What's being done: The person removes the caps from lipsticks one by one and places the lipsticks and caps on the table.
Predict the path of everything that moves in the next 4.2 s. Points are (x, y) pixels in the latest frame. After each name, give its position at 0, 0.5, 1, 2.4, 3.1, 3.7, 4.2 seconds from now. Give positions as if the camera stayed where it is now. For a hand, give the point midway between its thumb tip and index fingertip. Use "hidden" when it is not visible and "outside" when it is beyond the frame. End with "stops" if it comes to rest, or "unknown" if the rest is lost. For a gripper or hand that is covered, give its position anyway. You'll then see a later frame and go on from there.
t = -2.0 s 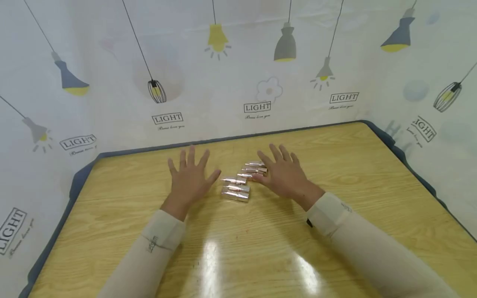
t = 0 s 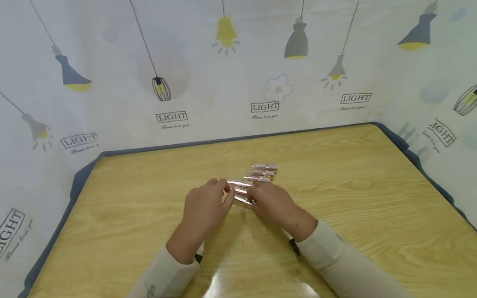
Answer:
rose-gold lipstick: (247, 202) (252, 204) (261, 208) (256, 202) (259, 203) (266, 200) (269, 197)
clear lipstick cap: (239, 199) (244, 202) (251, 208) (246, 202) (248, 203) (242, 202) (239, 199)
left hand: (232, 191) (234, 194) (237, 195) (250, 204) (251, 205) (245, 201) (242, 198)
right hand: (251, 201) (256, 202) (268, 206) (256, 206) (258, 207) (266, 204) (266, 200)

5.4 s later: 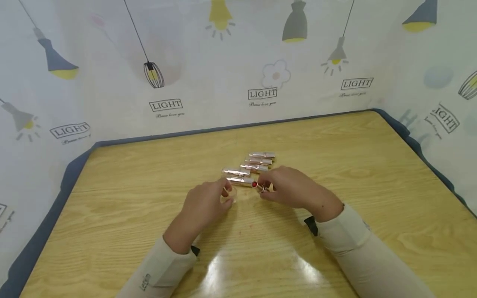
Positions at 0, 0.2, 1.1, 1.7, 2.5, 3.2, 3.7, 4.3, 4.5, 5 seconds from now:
rose-gold lipstick: (260, 186) (259, 187) (257, 186) (255, 187) (253, 191) stops
right hand: (260, 193) (259, 193) (257, 190) (255, 192) (251, 195) (252, 195) (259, 185) (262, 177) stops

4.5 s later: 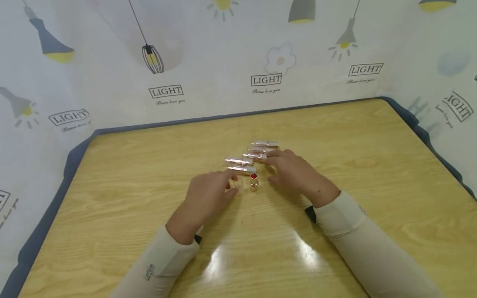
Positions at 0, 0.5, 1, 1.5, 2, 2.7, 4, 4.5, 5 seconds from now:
rose-gold lipstick: (256, 156) (261, 158) (270, 162) (271, 167) (269, 162) (254, 156) (249, 169) stops
clear lipstick cap: (249, 156) (254, 157) (263, 160) (262, 164) (259, 159) (245, 154) (240, 170) stops
left hand: (239, 185) (239, 185) (234, 185) (232, 185) (237, 181) (233, 165) (243, 169) stops
right hand: (265, 170) (267, 170) (275, 170) (277, 167) (274, 168) (263, 163) (253, 170) (253, 174) (254, 175)

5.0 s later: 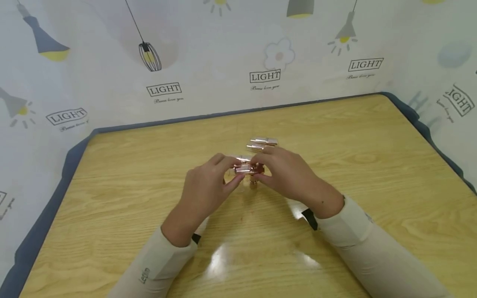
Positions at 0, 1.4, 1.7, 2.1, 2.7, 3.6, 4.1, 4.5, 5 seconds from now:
rose-gold lipstick: (250, 169) (251, 170) (251, 170) (252, 170) (253, 171) (259, 165) (261, 158) (262, 155) (262, 153)
clear lipstick cap: (241, 170) (242, 171) (242, 171) (243, 171) (243, 171) (235, 167) (226, 169) (226, 170) (231, 172)
left hand: (242, 170) (242, 171) (242, 173) (242, 173) (243, 173) (236, 166) (231, 163) (232, 161) (235, 169)
right hand: (253, 173) (253, 176) (253, 176) (254, 175) (255, 176) (261, 171) (263, 165) (263, 163) (263, 160)

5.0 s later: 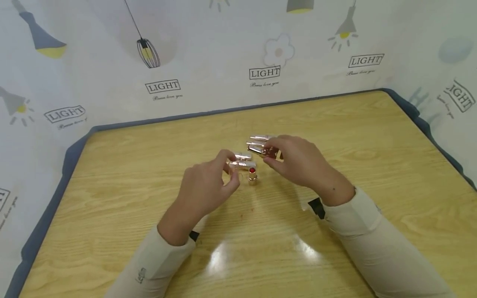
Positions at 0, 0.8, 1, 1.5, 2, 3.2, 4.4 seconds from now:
rose-gold lipstick: (262, 151) (263, 150) (263, 150) (262, 151) (262, 151) (262, 153) (258, 176)
clear lipstick cap: (231, 170) (234, 182) (235, 184) (237, 185) (238, 187) (239, 187) (240, 191)
left hand: (235, 166) (242, 174) (242, 177) (242, 183) (243, 186) (245, 183) (237, 174)
right hand: (263, 158) (263, 157) (264, 158) (263, 158) (263, 158) (262, 160) (258, 183)

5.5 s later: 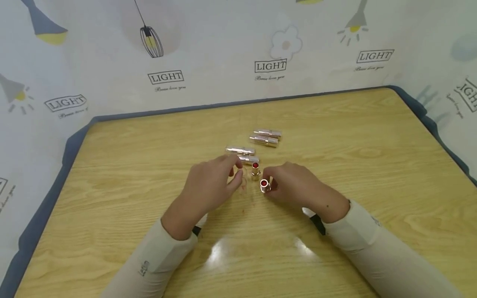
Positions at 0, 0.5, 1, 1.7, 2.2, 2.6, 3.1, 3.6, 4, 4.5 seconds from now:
right hand: (266, 190) (266, 188) (275, 202) (267, 197) (265, 196) (267, 194) (278, 156) (267, 145) (268, 144) (271, 148)

